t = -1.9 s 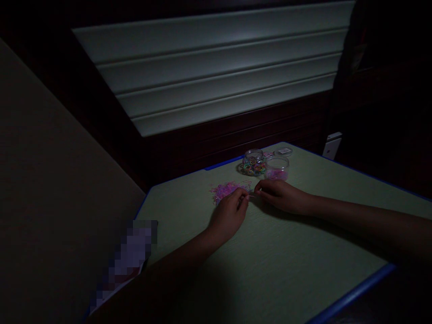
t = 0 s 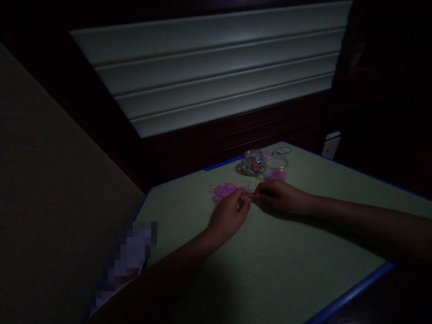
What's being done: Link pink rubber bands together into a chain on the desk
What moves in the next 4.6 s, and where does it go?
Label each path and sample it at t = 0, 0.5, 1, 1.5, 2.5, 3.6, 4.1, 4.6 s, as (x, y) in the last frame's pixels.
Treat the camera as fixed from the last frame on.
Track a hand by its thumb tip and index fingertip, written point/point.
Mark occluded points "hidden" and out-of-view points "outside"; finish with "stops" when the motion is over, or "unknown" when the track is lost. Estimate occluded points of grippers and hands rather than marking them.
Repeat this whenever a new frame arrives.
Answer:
small pink rubber band: (252, 194) (251, 194) (252, 194) (253, 194) (274, 161) hidden hidden hidden
left hand: (250, 200)/(251, 195) (248, 199)/(249, 201) (248, 199)/(250, 201) (249, 200)/(251, 201) stops
right hand: (259, 197)/(258, 201) (259, 193)/(255, 197) (261, 196)/(257, 198) (264, 195)/(258, 197) (278, 163)/(275, 163) (281, 159)/(280, 160) (260, 191)/(256, 191) (257, 194)/(253, 189)

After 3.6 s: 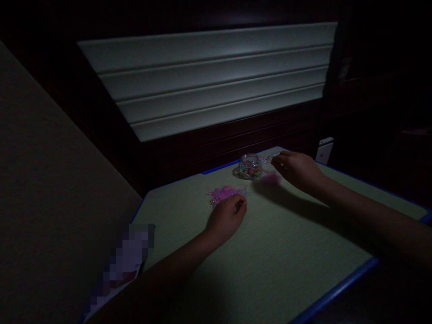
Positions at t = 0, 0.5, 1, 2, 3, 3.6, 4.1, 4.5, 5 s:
small pink rubber band: hidden hidden hidden (250, 189) (250, 198) (249, 197) stops
left hand: (246, 204)/(247, 207) (246, 203)/(248, 206) (246, 204)/(248, 207) (246, 204)/(248, 207) (244, 200)/(246, 199) (246, 201)/(249, 197) (246, 202)/(248, 203) stops
right hand: (276, 163)/(275, 165) (256, 194)/(253, 194) (254, 197)/(250, 192) (254, 195)/(252, 195) (253, 199)/(254, 202) (254, 200)/(254, 204) (253, 201)/(254, 205) (253, 210)/(245, 200) (253, 202)/(251, 205)

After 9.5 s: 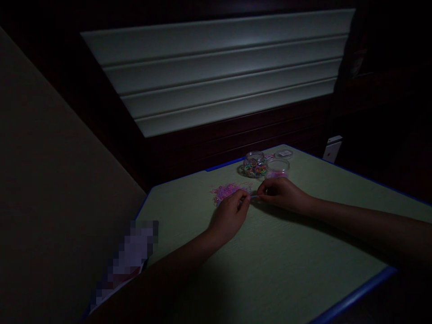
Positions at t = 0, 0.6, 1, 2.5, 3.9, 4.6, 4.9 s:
small pink rubber band: (254, 195) (254, 195) (254, 196) (281, 162) hidden hidden hidden
right hand: (260, 198)/(259, 199) (259, 198)/(258, 198) (260, 197)/(259, 198) (285, 163)/(283, 162) (261, 191)/(255, 188) (256, 193)/(254, 192) (256, 192)/(255, 192)

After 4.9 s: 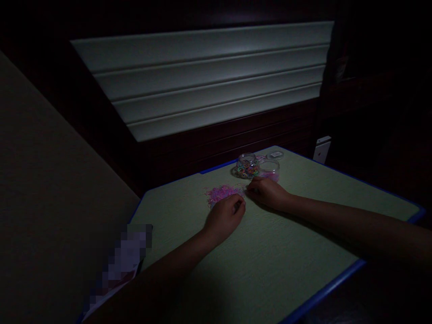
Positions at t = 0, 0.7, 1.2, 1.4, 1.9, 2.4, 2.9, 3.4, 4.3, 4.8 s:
right hand: (249, 193)/(248, 194) (254, 192)/(252, 194) (253, 200)/(250, 201) (253, 200)/(250, 200) (250, 196)/(248, 201) (251, 201)/(249, 203) (253, 197)/(249, 198) (252, 199)/(250, 198) (250, 192)/(255, 203) (249, 199)/(255, 207)

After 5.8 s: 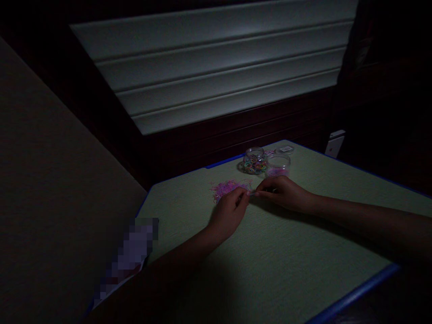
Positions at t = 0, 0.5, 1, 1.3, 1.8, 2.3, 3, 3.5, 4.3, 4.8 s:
small pink rubber band: (252, 193) (253, 193) (252, 191) (251, 193) (252, 194) (253, 193) (255, 193) (270, 166) (281, 161) hidden
right hand: (259, 194)/(257, 198) (259, 196)/(257, 198) (259, 191)/(254, 195) (258, 197)/(255, 198) (257, 198)/(256, 198) (259, 194)/(258, 197) (264, 195)/(260, 196) (276, 169)/(272, 169) (284, 161)/(284, 161) (283, 163)/(281, 161)

